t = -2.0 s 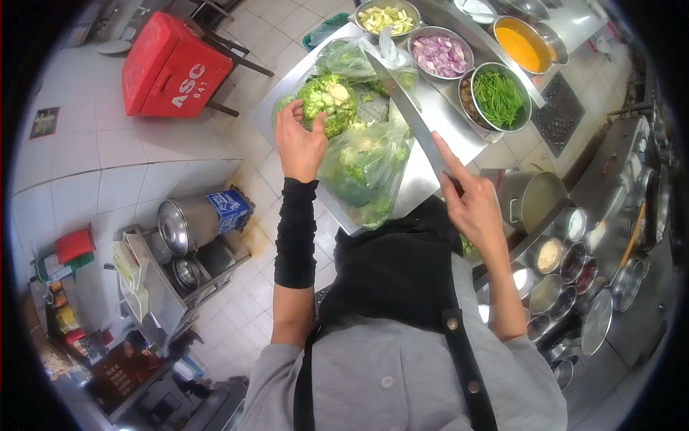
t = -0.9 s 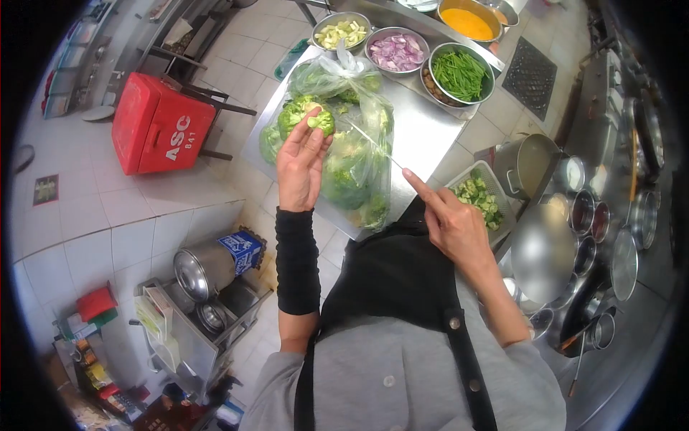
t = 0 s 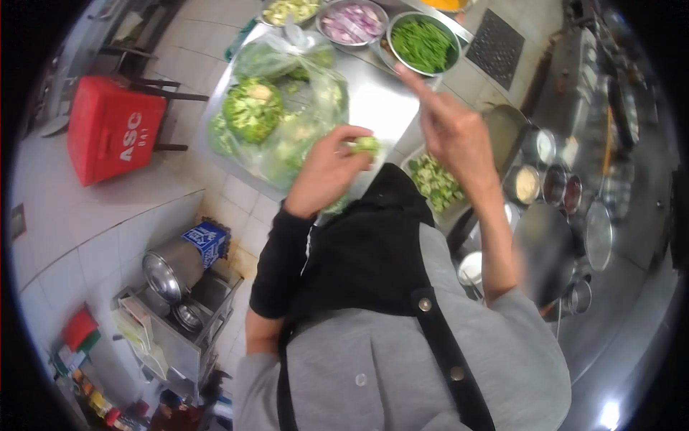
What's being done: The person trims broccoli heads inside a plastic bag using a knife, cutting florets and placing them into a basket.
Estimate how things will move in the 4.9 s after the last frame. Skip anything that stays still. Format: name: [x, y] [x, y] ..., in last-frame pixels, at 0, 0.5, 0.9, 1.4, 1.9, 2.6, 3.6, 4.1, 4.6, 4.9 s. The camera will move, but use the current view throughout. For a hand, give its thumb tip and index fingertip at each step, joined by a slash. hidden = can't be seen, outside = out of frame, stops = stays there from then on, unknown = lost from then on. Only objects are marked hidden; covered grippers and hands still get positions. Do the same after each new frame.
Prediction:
large kitchen knife: [392, 54] [439, 62] [350, 80] [297, 109] [299, 134] [297, 146] [288, 169] [281, 152] [268, 125] [286, 110]
broccoli head with pale stem: [252, 110] [252, 110] [252, 110] [243, 111] [248, 113] [239, 122] [227, 141] [224, 137] [231, 131] [231, 136]
left hand: [367, 153]/[366, 134] [401, 157]/[405, 135] [219, 162]/[213, 147] [243, 122]/[220, 115] [232, 116]/[222, 98] [233, 137]/[211, 105] [239, 151]/[212, 140] [237, 146]/[211, 136] [240, 144]/[215, 131] [236, 150]/[211, 136]
right hand: [425, 114]/[397, 69] [466, 129]/[462, 88] [394, 139]/[377, 96] [343, 164]/[323, 121] [335, 196]/[325, 153] [333, 205]/[320, 160] [355, 218]/[307, 182] [349, 200]/[292, 165] [323, 161]/[280, 127] [343, 144]/[303, 111]

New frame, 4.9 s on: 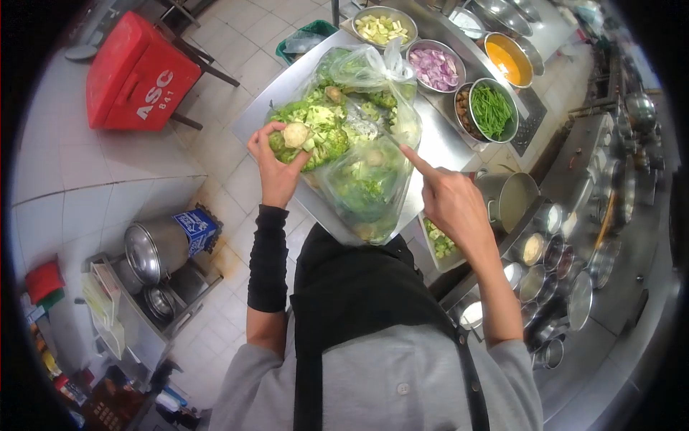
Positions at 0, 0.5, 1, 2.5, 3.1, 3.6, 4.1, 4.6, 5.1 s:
large kitchen knife: [390, 136] [371, 167] [377, 159] [387, 163] [395, 160] [391, 163] [391, 166] [374, 156] [404, 156]
broccoli head with pale stem: [309, 136] [311, 136] [311, 141] [318, 128] [315, 127] [327, 121] [324, 122] [320, 122] [324, 117]
left hand: [306, 152]/[283, 127] [304, 150]/[283, 124] [306, 153]/[282, 118] [312, 135]/[285, 102] [307, 120]/[301, 81] [312, 124]/[317, 89] [303, 115]/[308, 91] [304, 117]/[306, 89] [311, 106]/[295, 100]
right hand: [433, 188]/[408, 144] [416, 240]/[399, 194] [425, 236]/[409, 192] [420, 232]/[409, 188] [430, 226]/[423, 183] [441, 224]/[420, 182] [435, 234]/[417, 189] [424, 224]/[406, 174] [434, 228]/[430, 184]

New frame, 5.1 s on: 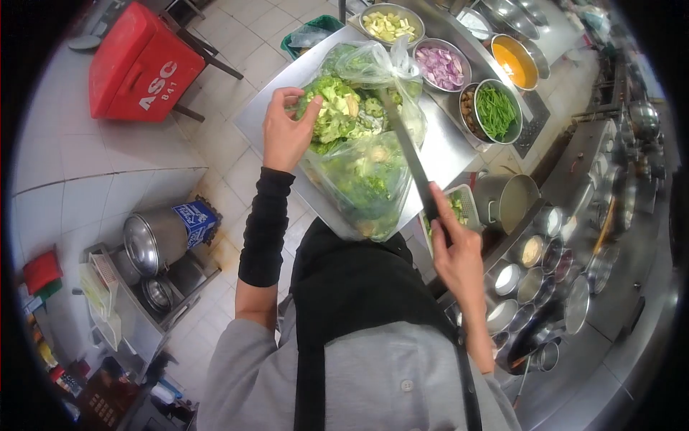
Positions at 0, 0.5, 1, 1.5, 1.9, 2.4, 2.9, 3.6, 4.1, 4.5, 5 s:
large kitchen knife: [409, 153] [373, 173] [375, 158] [367, 147] [382, 155] [415, 163] [434, 206] [411, 134] [413, 129] [407, 111] [403, 115]
broccoli head with pale stem: [331, 111] [331, 113] [330, 108] [335, 112] [345, 112] [382, 111] stops
large broccoli floret: hidden hidden hidden hidden [328, 136] [327, 147] [366, 123] [326, 125] [374, 91] stops
left hand: [317, 100]/[301, 93] [315, 107]/[302, 102] [310, 99]/[300, 98] [322, 115]/[307, 110] [316, 130]/[310, 114] [307, 146]/[316, 132] [364, 142]/[352, 128] [324, 139]/[317, 127] [369, 89]/[363, 79] stops
right hand: [437, 226]/[435, 182] [422, 238]/[403, 192] [427, 224]/[403, 178] [424, 210]/[398, 163] [435, 214]/[407, 163] [447, 234]/[443, 189] [446, 263]/[442, 218] [434, 208]/[433, 162] [434, 199]/[434, 154] [428, 189]/[430, 142] [430, 183]/[428, 134]

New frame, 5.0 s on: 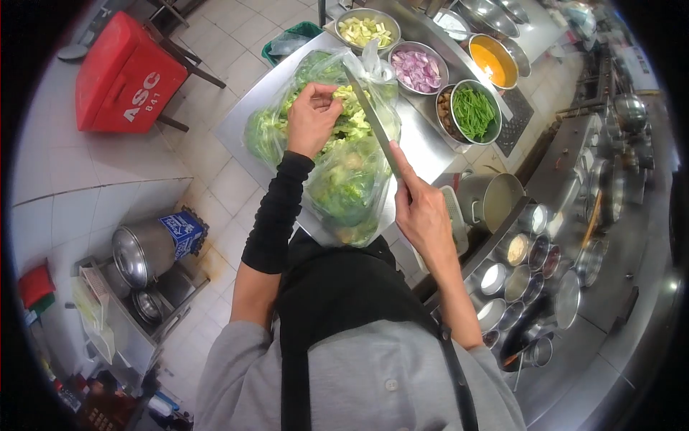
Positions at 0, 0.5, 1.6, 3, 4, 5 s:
large kitchen knife: [374, 122] [454, 134] [538, 183] [321, 175] [307, 171] [346, 187]
broccoli head with pale stem: [353, 121] [353, 121] [353, 121] [278, 143] [269, 153] [281, 142]
large broccoli floret: [347, 101] [343, 103] [464, 253] hidden hidden hidden
left hand: [339, 99]/[333, 91] [325, 108]/[333, 94] [461, 271]/[469, 235] [256, 125]/[259, 134] [266, 156]/[251, 142] [270, 157]/[267, 147]
right hand: [403, 188]/[399, 139] [451, 196]/[467, 156] [510, 238]/[538, 215] [373, 242]/[357, 199] [356, 211]/[330, 168] [408, 247]/[365, 208]

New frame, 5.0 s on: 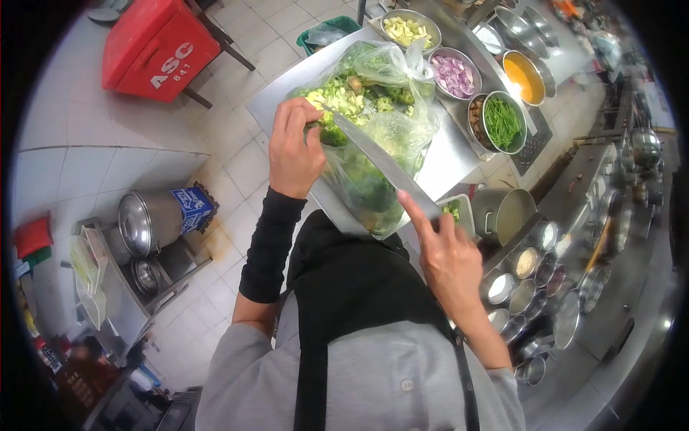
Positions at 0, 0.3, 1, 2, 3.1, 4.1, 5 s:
large kitchen knife: [388, 167] [399, 144] [404, 160] hidden [425, 149] [391, 164] [443, 159]
broccoli head with pale stem: [332, 113] [329, 113] [341, 116] [347, 118] [330, 111] [320, 106] [336, 133]
small broccoli floret: hidden hidden [330, 102] [439, 218] hidden hidden hidden
left hand: [315, 128]/[316, 116] [305, 119]/[297, 100] [322, 107]/[326, 104] [432, 212]/[447, 206] [341, 128]/[296, 93] [293, 96]/[277, 88] [334, 128]/[312, 105]
right hand: [438, 234]/[405, 188] [432, 218]/[419, 172] [442, 242]/[431, 203] [520, 226]/[542, 194] [439, 215]/[454, 174] [418, 230]/[416, 187] [443, 217]/[458, 185]

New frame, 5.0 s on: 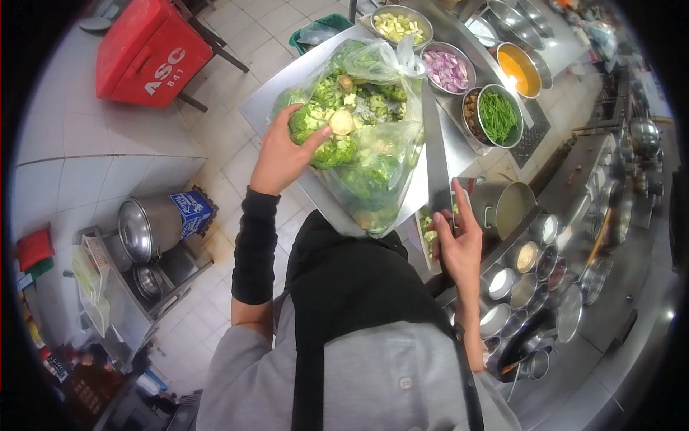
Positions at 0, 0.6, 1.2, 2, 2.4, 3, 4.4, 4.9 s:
large kitchen knife: [436, 156] [417, 175] [403, 179] [403, 179] [403, 179] [419, 172] [369, 154] [365, 143]
broccoli head with pale stem: [326, 134] [283, 149] [274, 184] [264, 185] [292, 153] [353, 124] [344, 112] [349, 111]
clear plastic bag of broccoli: [366, 145] [366, 145] [352, 143] [345, 144] [365, 141] stops
left hand: [324, 129]/[302, 107] [248, 147]/[258, 128] [233, 184]/[251, 156] [224, 188]/[239, 158] [245, 156]/[261, 128] [347, 121]/[323, 94] [338, 115]/[314, 103] [338, 118]/[317, 106]
right hand: [438, 215]/[453, 182] [420, 184]/[425, 167] [354, 150]/[371, 142] [366, 112]/[395, 104] [336, 201]/[337, 179] [411, 197]/[419, 192] [408, 230]/[395, 179] [404, 226]/[387, 162]

